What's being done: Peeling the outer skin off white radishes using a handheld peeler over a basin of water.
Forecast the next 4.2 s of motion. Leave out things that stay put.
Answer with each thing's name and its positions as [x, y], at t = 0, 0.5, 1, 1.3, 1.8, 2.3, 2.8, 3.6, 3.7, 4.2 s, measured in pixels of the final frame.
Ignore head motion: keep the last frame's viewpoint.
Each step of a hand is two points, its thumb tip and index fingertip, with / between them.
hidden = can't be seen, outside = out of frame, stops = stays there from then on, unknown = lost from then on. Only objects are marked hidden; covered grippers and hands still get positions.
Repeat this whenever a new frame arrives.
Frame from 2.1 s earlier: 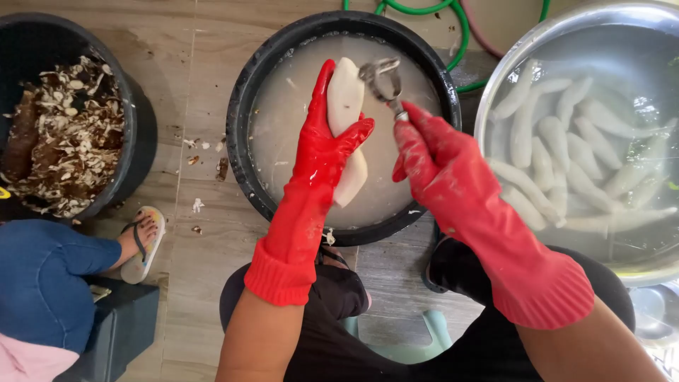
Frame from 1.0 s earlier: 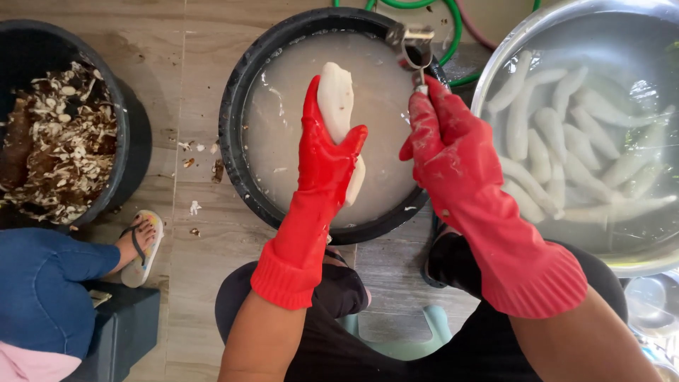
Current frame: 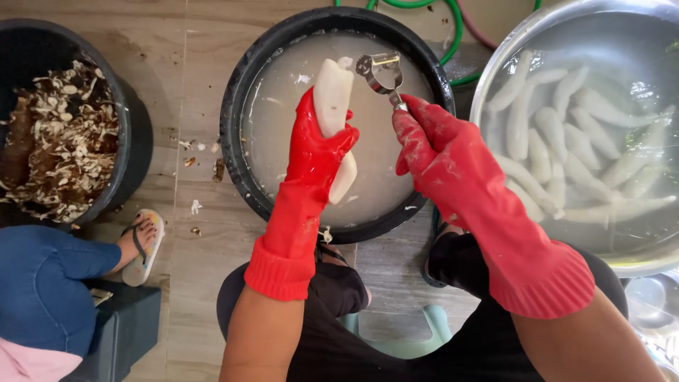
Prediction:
metal Y-shaped peeler: [386, 81] [370, 125] [370, 108] [394, 79] [379, 62] [441, 77] [410, 86] [412, 53] [405, 59] [319, 111]
slender curved white radish: [335, 127] [314, 122] [322, 133] [318, 124] [379, 153] [395, 53] [367, 51] [345, 81] [358, 101] [479, 191]
left hand: [357, 131]/[327, 87] [328, 135]/[318, 88] [328, 152]/[342, 92] [322, 130]/[322, 71] [402, 130]/[394, 114] [427, 122]/[382, 39] [400, 118]/[343, 34] [369, 126]/[350, 70] [371, 118]/[361, 89] [480, 174]/[466, 177]
right hand: [401, 117]/[395, 104] [398, 157]/[391, 134] [401, 136]/[387, 116] [421, 116]/[411, 95] [424, 98]/[399, 88] [465, 120]/[450, 95] [437, 125]/[420, 104] [429, 108]/[419, 81] [433, 109]/[423, 87] [442, 131]/[373, 143]

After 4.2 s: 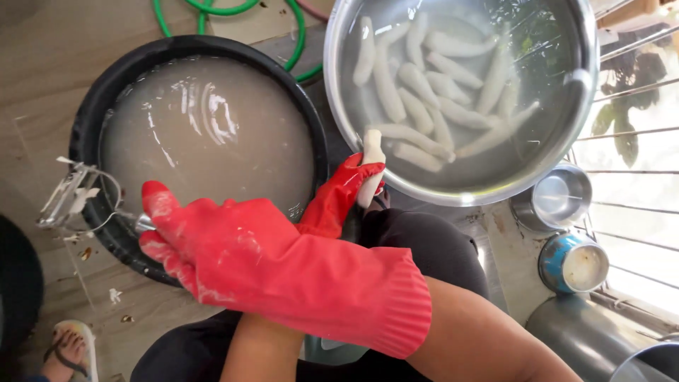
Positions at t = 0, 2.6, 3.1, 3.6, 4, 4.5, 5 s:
metal Y-shaped peeler: [90, 202] hidden hidden [229, 158] [169, 118] [115, 170] [137, 122]
thick tapered white radish: hidden hidden hidden hidden [164, 116] [104, 146] [151, 142]
left hand: [364, 154]/[357, 158] [257, 177]/[251, 172] [254, 177]/[262, 167] [241, 164]/[244, 167] [195, 164]/[185, 143] [186, 202]/[150, 170] [189, 196]/[159, 166]

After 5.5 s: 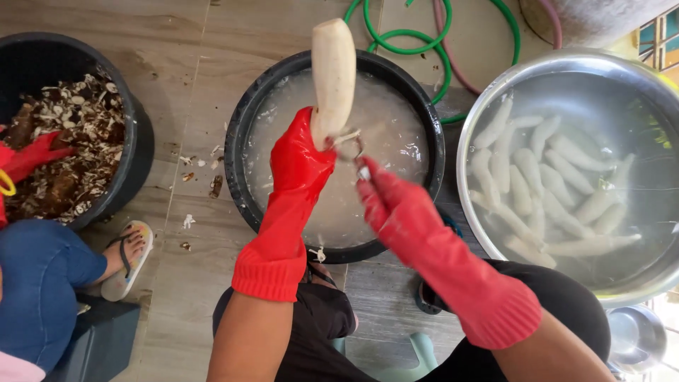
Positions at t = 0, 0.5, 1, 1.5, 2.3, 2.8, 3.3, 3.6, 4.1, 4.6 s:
metal Y-shaped peeler: [350, 149] [379, 112] [390, 87] [396, 78] [365, 113] [402, 77] [380, 110] [393, 92] [340, 152] [385, 103]
thick tapered white radish: [333, 87] [350, 103] [352, 102] [331, 103] [306, 88] [357, 110] [343, 99] [337, 98] [314, 98] [340, 107]
left hand: [351, 153]/[342, 120] [350, 160]/[343, 127] [343, 159]/[338, 125] [327, 165]/[325, 129] [319, 159]/[313, 122] [353, 163]/[341, 123] [345, 157]/[332, 124] [349, 162]/[324, 111] [343, 159]/[322, 114] [350, 170]/[343, 124]
right hand: [363, 189]/[366, 163] [386, 158]/[386, 138] [392, 140]/[396, 115] [408, 125]/[399, 103] [386, 159]/[380, 131] [412, 125]/[400, 101] [392, 153]/[387, 134] [402, 138]/[396, 121] [368, 184]/[363, 160] [401, 143]/[388, 128]

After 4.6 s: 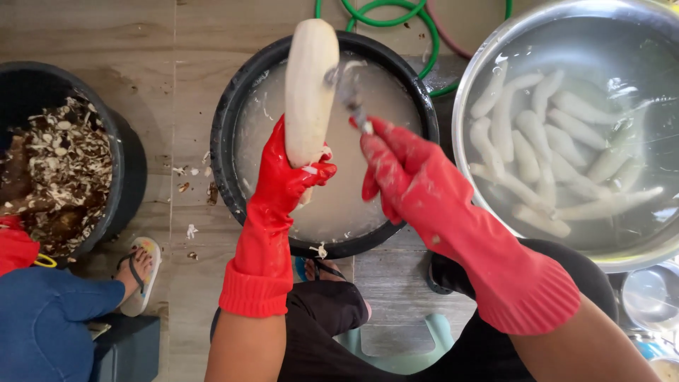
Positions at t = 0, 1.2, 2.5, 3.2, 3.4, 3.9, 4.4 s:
metal Y-shaped peeler: [349, 91] [323, 153] [328, 134] [317, 152] [342, 96] [379, 50] [383, 61]
thick tapered white radish: [309, 100] [300, 91] [283, 87] [285, 93] [297, 91] [299, 102] [320, 111]
left hand: [329, 165]/[315, 117] [334, 145]/[291, 93] [323, 138]/[266, 82] [312, 165]/[278, 99] [320, 163]/[288, 99] [322, 172]/[294, 113] [339, 179]/[316, 127]
right hand: [370, 135]/[359, 117] [347, 178]/[342, 159] [341, 177]/[344, 154] [339, 183]/[338, 164] [352, 146]/[352, 129] [392, 102]/[381, 93] [382, 118]/[377, 108]

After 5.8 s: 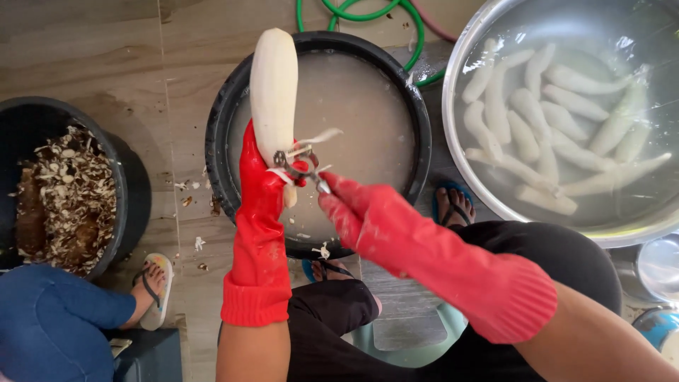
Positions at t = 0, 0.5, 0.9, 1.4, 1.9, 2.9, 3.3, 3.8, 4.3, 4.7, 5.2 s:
metal Y-shaped peeler: [303, 167] [343, 76] [342, 81] [333, 73] [319, 88] [348, 76] [362, 51] [317, 120] [322, 124] [334, 74] [358, 49]
thick tapered white radish: [274, 106] [298, 118] [297, 122] [292, 114] [287, 109] [300, 93] [315, 95] [292, 103] [300, 95] [301, 95] [295, 92]
left hand: [305, 167]/[292, 137] [313, 173]/[304, 153] [309, 173]/[305, 162] [319, 174]/[314, 152] [314, 167]/[297, 139] [309, 141]/[297, 135] [341, 157]/[317, 128] [329, 161]/[297, 128] [325, 157]/[283, 123] [329, 148]/[285, 121] [315, 160]/[315, 139]
right hand: [329, 197]/[329, 179] [349, 129]/[347, 118] [341, 151]/[342, 131] [340, 131]/[342, 117] [329, 145]/[330, 129] [360, 126]/[360, 113] [360, 105]/[371, 80] [330, 156]/[335, 137] [339, 149]/[339, 137] [335, 127]/[344, 112] [361, 104]/[365, 86]

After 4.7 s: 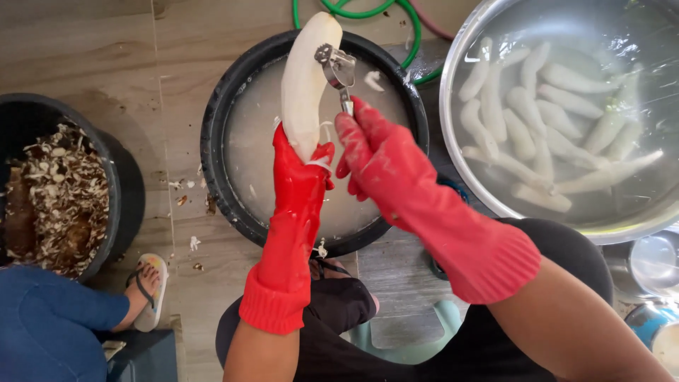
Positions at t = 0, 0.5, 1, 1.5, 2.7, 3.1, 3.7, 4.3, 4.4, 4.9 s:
metal Y-shaped peeler: [338, 70] [364, 45] [315, 106] [307, 133] [308, 130] [306, 97] [351, 38] [332, 66] [318, 95] [314, 95]
thick tapered white radish: [303, 91] [298, 88] [277, 87] [273, 84] [272, 84] [280, 81] [307, 92] [295, 94] [286, 89] [281, 91]
left hand: [331, 146]/[287, 117] [317, 157]/[317, 136] [305, 149]/[294, 132] [303, 152]/[298, 129] [303, 154]/[294, 127] [294, 160]/[297, 126] [313, 168]/[334, 118] [305, 167]/[320, 121] [304, 162]/[320, 147] [306, 185]/[305, 168]
right hand: [339, 123]/[348, 109] [367, 100]/[370, 83] [342, 150]/[342, 133] [341, 165]/[338, 151] [341, 156]/[336, 134] [331, 147]/[329, 125] [364, 101]/[359, 69] [346, 125]/[345, 100] [340, 139]/[340, 114] [335, 150]/[333, 127]

